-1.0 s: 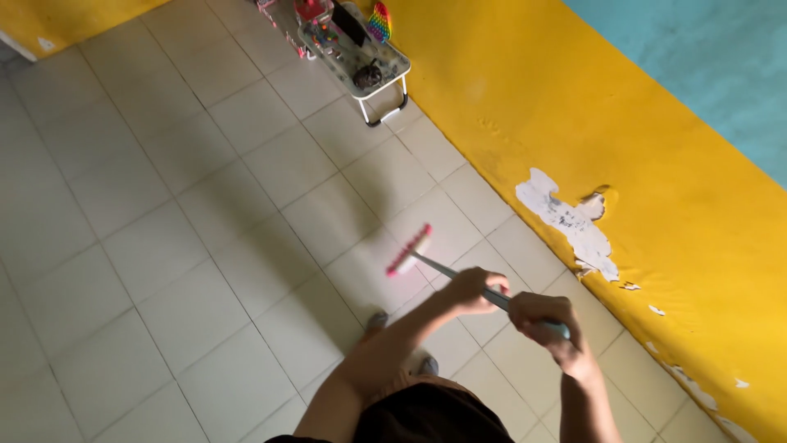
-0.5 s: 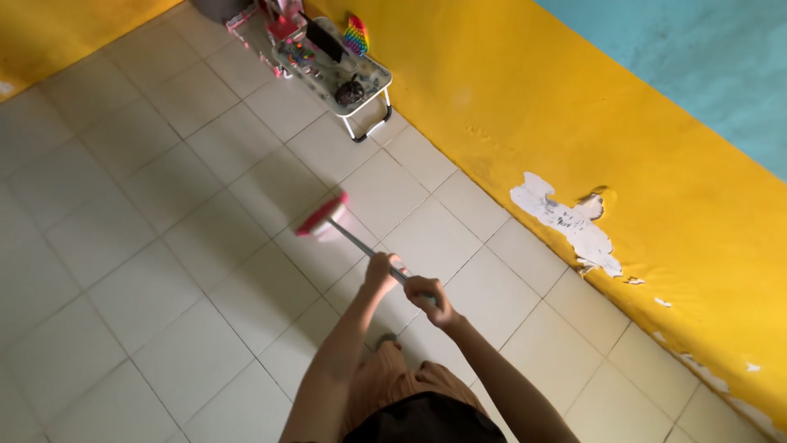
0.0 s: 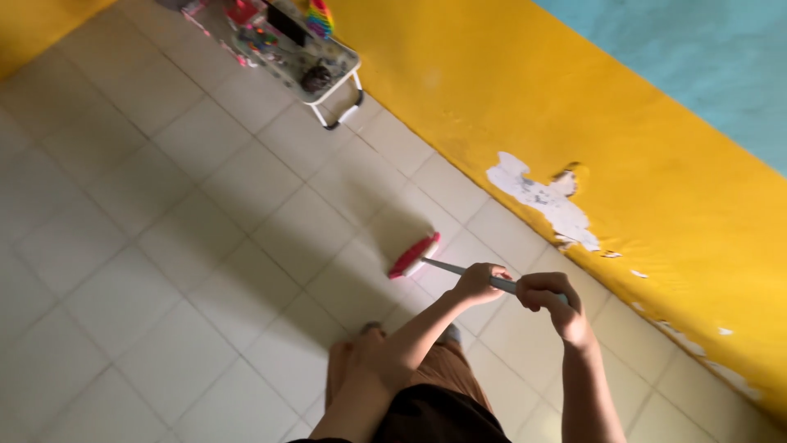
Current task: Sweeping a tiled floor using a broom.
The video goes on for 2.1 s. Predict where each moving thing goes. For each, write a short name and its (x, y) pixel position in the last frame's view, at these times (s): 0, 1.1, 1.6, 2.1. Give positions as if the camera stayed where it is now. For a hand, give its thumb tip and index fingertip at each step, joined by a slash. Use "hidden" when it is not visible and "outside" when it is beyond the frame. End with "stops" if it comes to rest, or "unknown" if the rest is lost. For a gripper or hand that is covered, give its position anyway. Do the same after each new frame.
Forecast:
pink broom with grey handle: (462, 271) (598, 279) (617, 288) (475, 263)
left hand: (506, 285)/(507, 282) (627, 313)/(611, 313) (652, 322)/(644, 322) (498, 284)/(494, 281)
right hand: (536, 296)/(527, 289) (701, 335)/(687, 338) outside/(778, 373) (555, 318)/(554, 311)

